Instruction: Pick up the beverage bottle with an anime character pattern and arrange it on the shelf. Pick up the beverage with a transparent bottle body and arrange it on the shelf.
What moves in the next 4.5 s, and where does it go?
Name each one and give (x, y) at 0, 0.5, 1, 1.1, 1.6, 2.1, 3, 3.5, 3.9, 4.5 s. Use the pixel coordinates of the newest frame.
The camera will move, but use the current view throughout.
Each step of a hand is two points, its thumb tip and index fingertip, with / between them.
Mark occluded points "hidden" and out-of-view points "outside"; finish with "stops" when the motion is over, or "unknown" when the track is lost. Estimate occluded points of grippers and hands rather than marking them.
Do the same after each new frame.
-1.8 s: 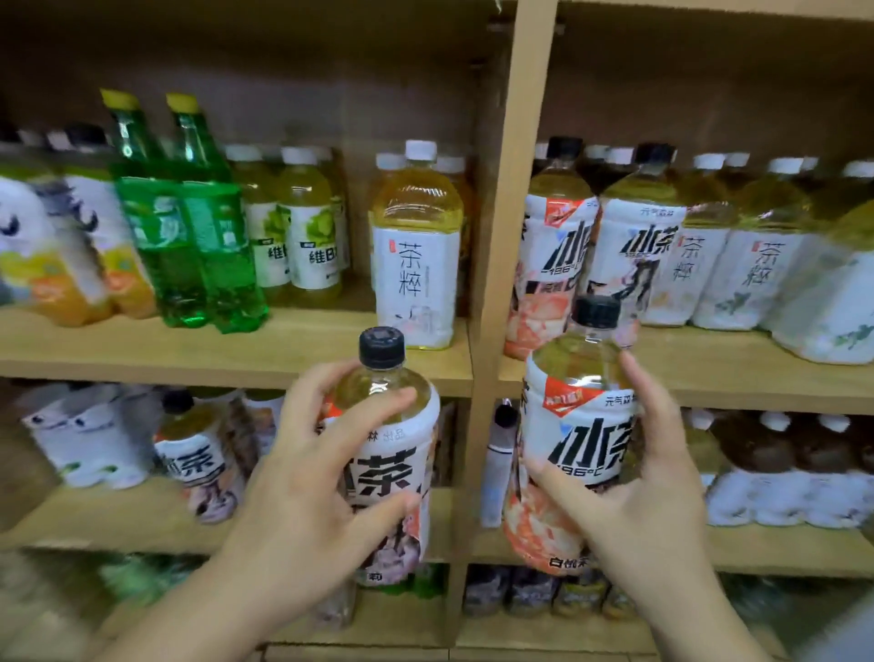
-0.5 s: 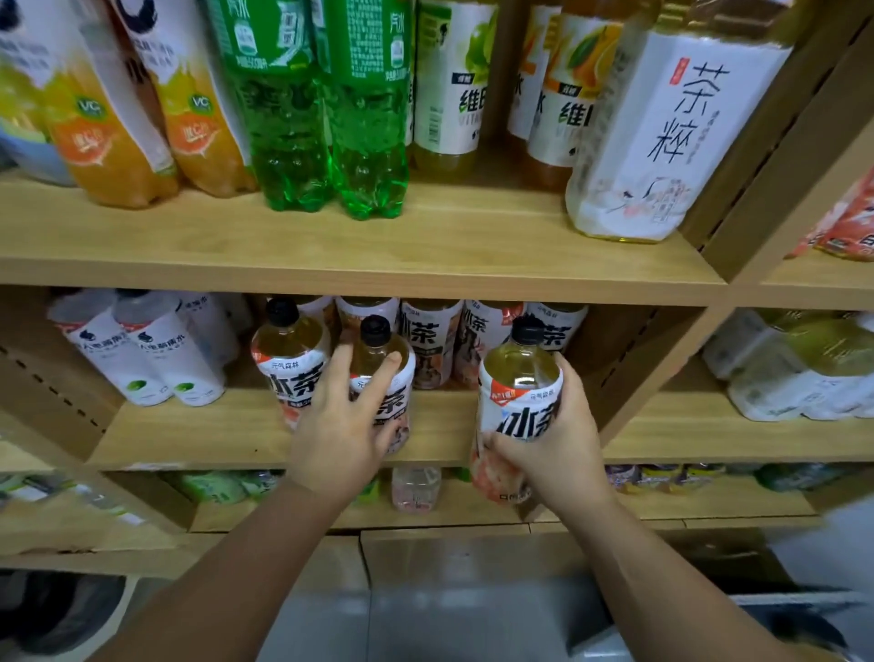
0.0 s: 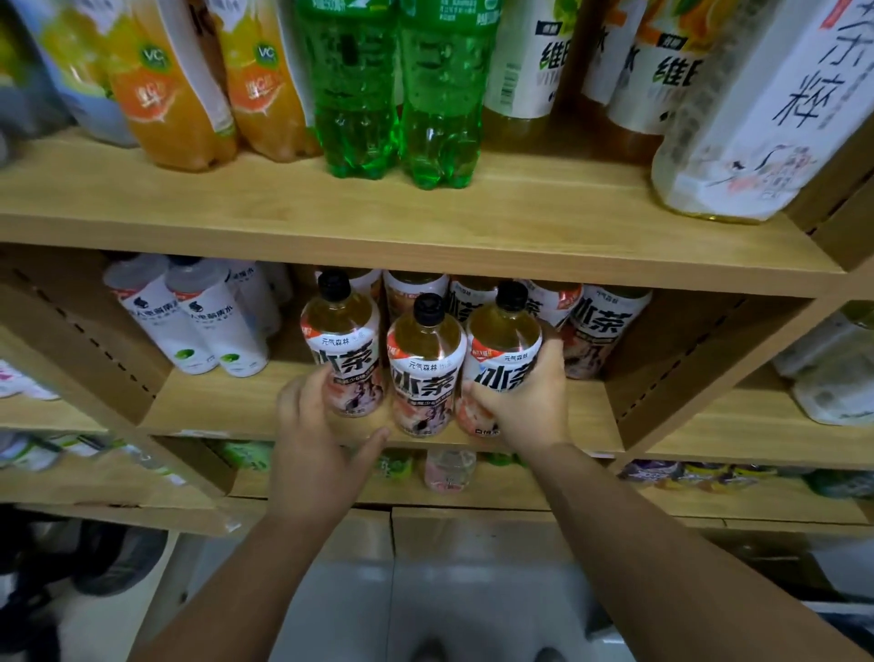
iced tea bottle with anime label: (425, 369) (424, 362) (416, 350) stops
clear bottle with pink label and white cap: (449, 467) (449, 467) (449, 467) (449, 467) (449, 467) (449, 467) (449, 467) (447, 469) (448, 481) (514, 526)
left hand: (385, 434)/(330, 367) (434, 399)/(393, 359) (422, 392)/(387, 366) (422, 390)/(390, 373) (376, 391)/(350, 397) (364, 381)/(327, 341) (431, 502)/(416, 468) (442, 482)/(431, 457) (443, 502)/(433, 458) (532, 577)/(531, 492)
right hand: (461, 391)/(516, 341) (485, 413)/(515, 349) (472, 396)/(511, 360) (472, 396)/(512, 359) (463, 393)/(507, 352) (468, 389)/(507, 355) (482, 493)/(495, 472) (458, 459)/(466, 464) (451, 484)/(445, 459) (542, 528)/(533, 498)

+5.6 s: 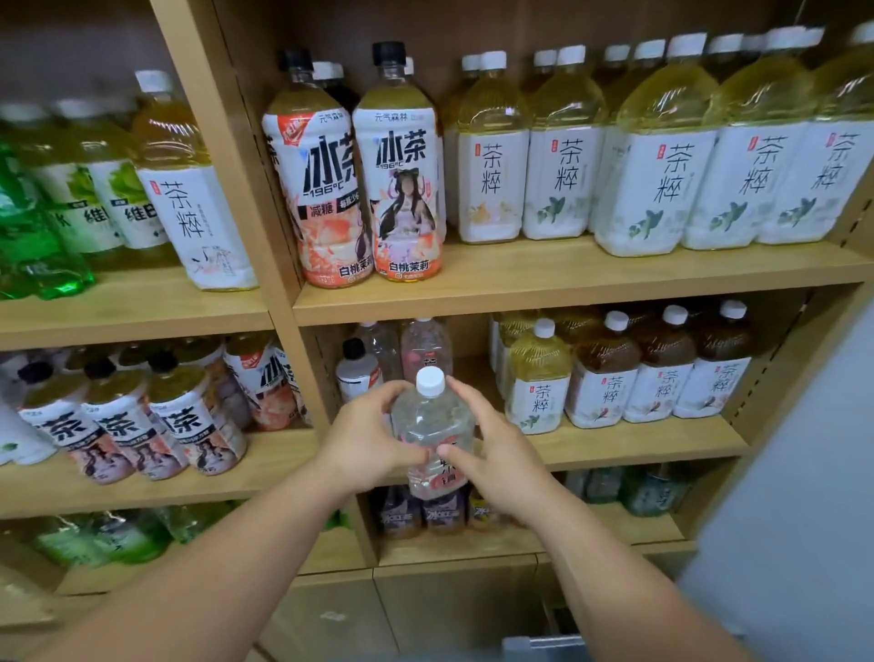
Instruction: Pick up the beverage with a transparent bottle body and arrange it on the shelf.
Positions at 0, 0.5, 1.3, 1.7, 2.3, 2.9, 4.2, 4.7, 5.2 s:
clear bottle with pink label and white cap: (433, 437) (451, 408) (429, 383) (426, 383) (426, 384) (409, 382) hidden hidden hidden
white-label bottle with black cap: (359, 378) (359, 378) (359, 378) (359, 378) (370, 396) (337, 426) outside outside outside
left hand: (432, 459)/(428, 400) (449, 434)/(439, 384) (417, 397)/(413, 396) (381, 371)/(349, 342) (368, 366)/(357, 375) (316, 373)/(321, 363) outside outside outside
right hand: (436, 445)/(443, 371) (454, 420)/(459, 366) (434, 397)/(445, 365) (435, 396)/(446, 363) (428, 411)/(448, 361) (347, 456)/(351, 390) outside outside outside

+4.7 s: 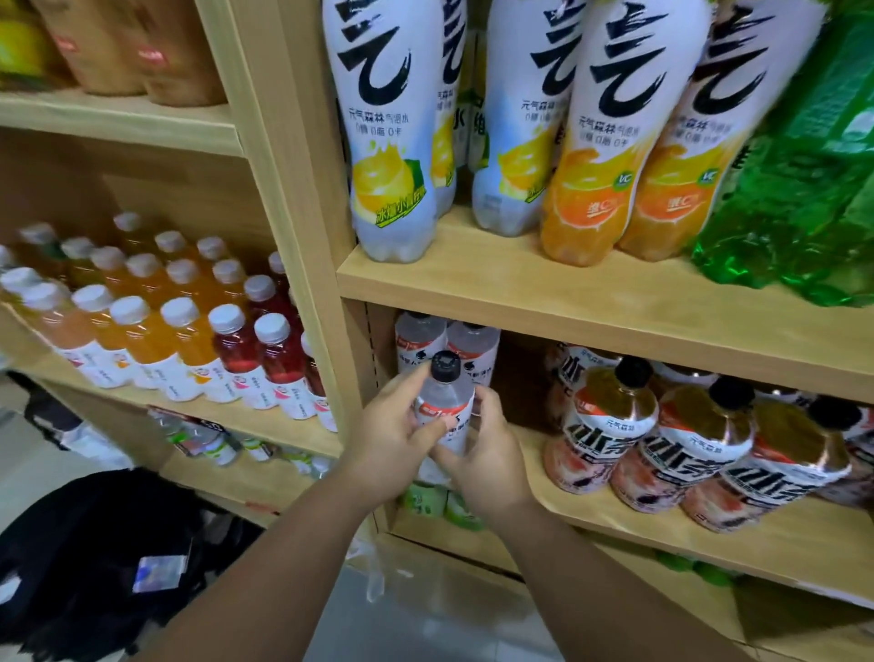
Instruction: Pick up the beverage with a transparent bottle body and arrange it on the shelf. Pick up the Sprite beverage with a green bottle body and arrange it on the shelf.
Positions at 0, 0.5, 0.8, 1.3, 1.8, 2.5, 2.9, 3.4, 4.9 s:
white-label bottle with black cap: (442, 416) (424, 401) (414, 394) (404, 391) (402, 389) (402, 389) (402, 389) (402, 389) hidden
green Sprite bottle: (792, 164) (792, 164) (792, 164) (792, 164) (792, 164) (841, 83) (833, 97) outside hidden
green Sprite bottle: (854, 239) (854, 239) (854, 239) (854, 239) (854, 239) outside outside outside hidden
left hand: (451, 414)/(432, 361) (393, 409)/(386, 385) (368, 403)/(336, 391) (403, 415)/(373, 405) (749, 297)/(712, 221) (848, 200)/(745, 125) (836, 211)/(749, 134) outside/(804, 130) unknown
right hand: (424, 444)/(458, 390) (416, 453)/(434, 416) (401, 439)/(424, 412) (410, 425)/(438, 383) outside (862, 241)/outside outside outside unknown

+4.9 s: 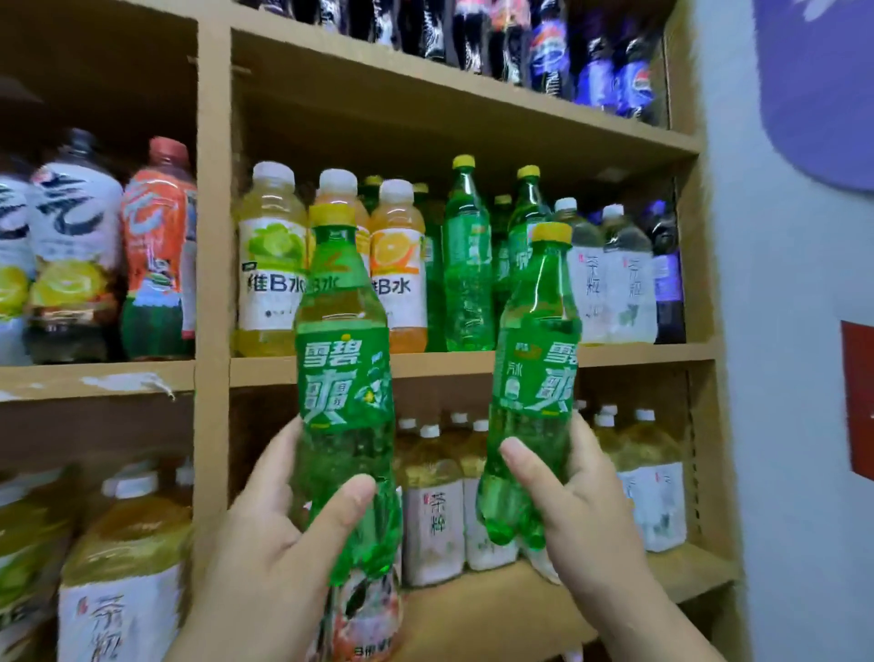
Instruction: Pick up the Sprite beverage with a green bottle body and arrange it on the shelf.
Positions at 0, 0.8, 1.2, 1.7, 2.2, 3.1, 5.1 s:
green Sprite bottle: (344, 396) (484, 525) (459, 529) (453, 524) (456, 517) stops
green Sprite bottle: (533, 389) (579, 493) (522, 514) (508, 512) (513, 502) stops
large tea bottle with floral label: (576, 273) (576, 273) (576, 273) (576, 273) (576, 273) (564, 282) (587, 451)
large tea bottle with green leaf label: (627, 276) (627, 276) (627, 276) (627, 276) (627, 276) (631, 278) (717, 470)
left hand: (377, 474)/(338, 407) (516, 607)/(493, 533) (489, 583)/(445, 529) (486, 582)/(438, 526) (606, 389)/(577, 344) (614, 250)/(591, 216) (667, 482)/(647, 386)
right hand: (512, 438)/(525, 390) (557, 545)/(579, 495) (512, 568)/(529, 513) (499, 558)/(521, 508) (651, 348)/(663, 332) (614, 300)/(652, 262) (694, 554)/(768, 445)

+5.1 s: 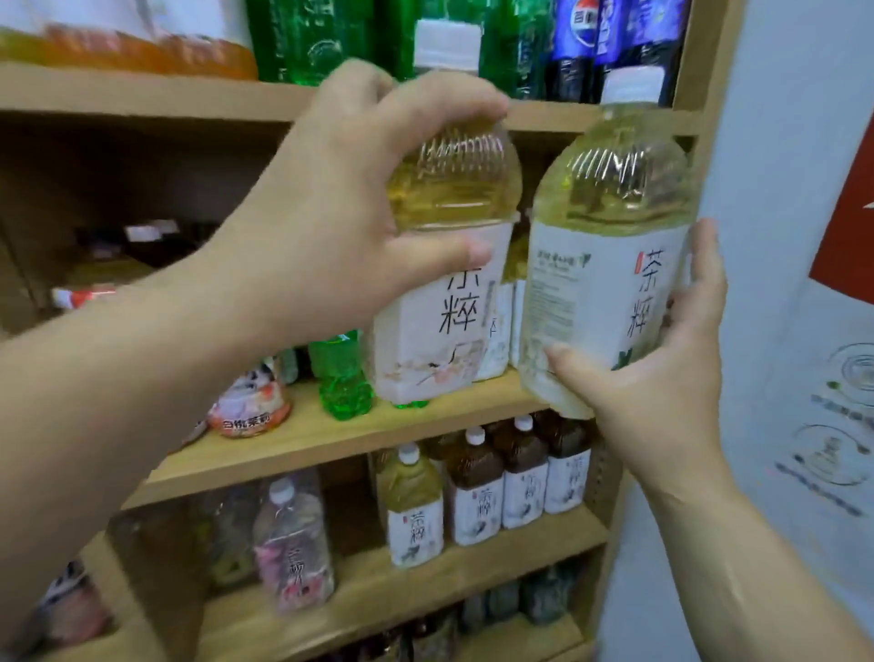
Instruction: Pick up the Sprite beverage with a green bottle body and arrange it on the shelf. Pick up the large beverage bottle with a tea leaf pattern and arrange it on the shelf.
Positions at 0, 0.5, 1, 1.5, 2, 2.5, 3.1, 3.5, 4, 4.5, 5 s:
green Sprite bottle: (339, 362) (339, 362) (339, 362) (339, 362) (339, 362) (339, 362) (339, 362) (339, 362) (327, 308) (366, 292) outside
green Sprite bottle: (406, 304) (406, 304) (406, 304) (406, 304) (406, 304) (406, 304) (406, 304) (406, 304) (407, 306) (502, 188) outside
large tea bottle with floral label: (440, 225) (112, 556) outside (72, 641) outside (29, 658) (29, 658) (29, 658) (29, 658) hidden hidden
large tea bottle with green leaf label: (605, 252) (306, 476) (81, 608) outside outside outside outside outside hidden hidden hidden
left hand: (492, 246)/(498, 102) (140, 570)/(128, 463) outside (51, 655)/(81, 580) outside outside outside (52, 356)/(26, 289) (359, 349)/(302, 291) (396, 350)/(333, 258) (570, 32)/outside
right hand: (547, 348)/(690, 222) (274, 593)/(342, 433) outside/(107, 578) outside/(56, 619) outside outside outside (230, 316)/(250, 283) (386, 356)/(431, 302) unknown

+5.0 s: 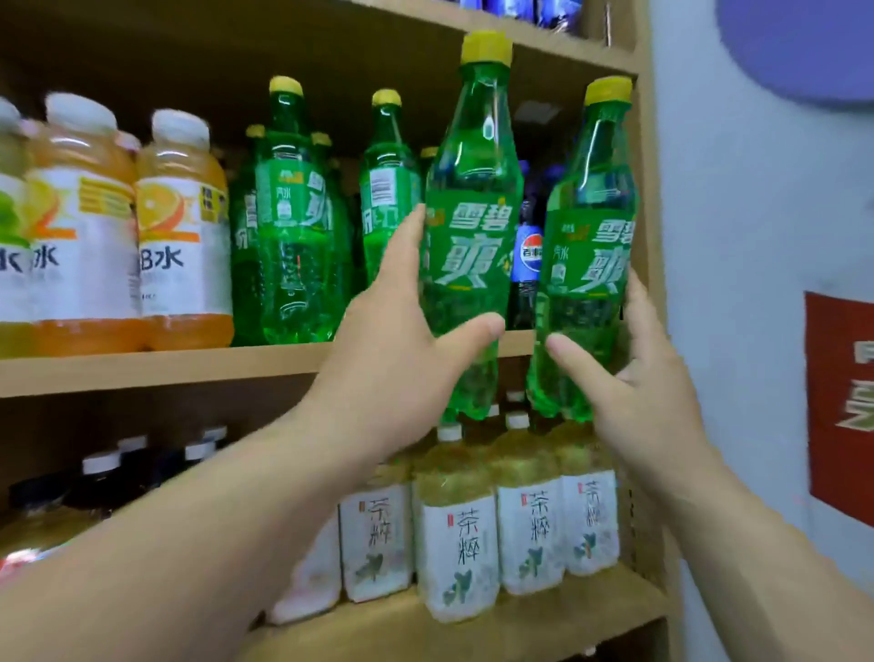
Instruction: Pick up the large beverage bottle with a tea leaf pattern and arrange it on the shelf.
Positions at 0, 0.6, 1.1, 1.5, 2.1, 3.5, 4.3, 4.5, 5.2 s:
green Sprite bottle: (471, 239) (470, 223) (468, 222) (451, 230) stops
green Sprite bottle: (587, 257) (537, 219) (522, 225) (519, 222) (490, 226) stops
green Sprite bottle: (391, 212) (391, 212) (391, 212) (391, 212) (391, 212) (374, 219) stops
left hand: (500, 315)/(420, 195) (503, 243)/(430, 180) (501, 279)/(491, 191) (351, 267)/(321, 196) (355, 293)/(332, 211) (330, 283)/(277, 188) (336, 299)/(285, 191) (333, 301)/(285, 190) (377, 286)/(337, 202)
right hand: (550, 338)/(615, 253) (513, 267)/(552, 221) (510, 271)/(546, 227) (470, 270)/(528, 194) (432, 278)/(472, 211) (344, 282)/(410, 204) (352, 274)/(407, 211) (351, 276)/(406, 195) (435, 275)/(501, 201)

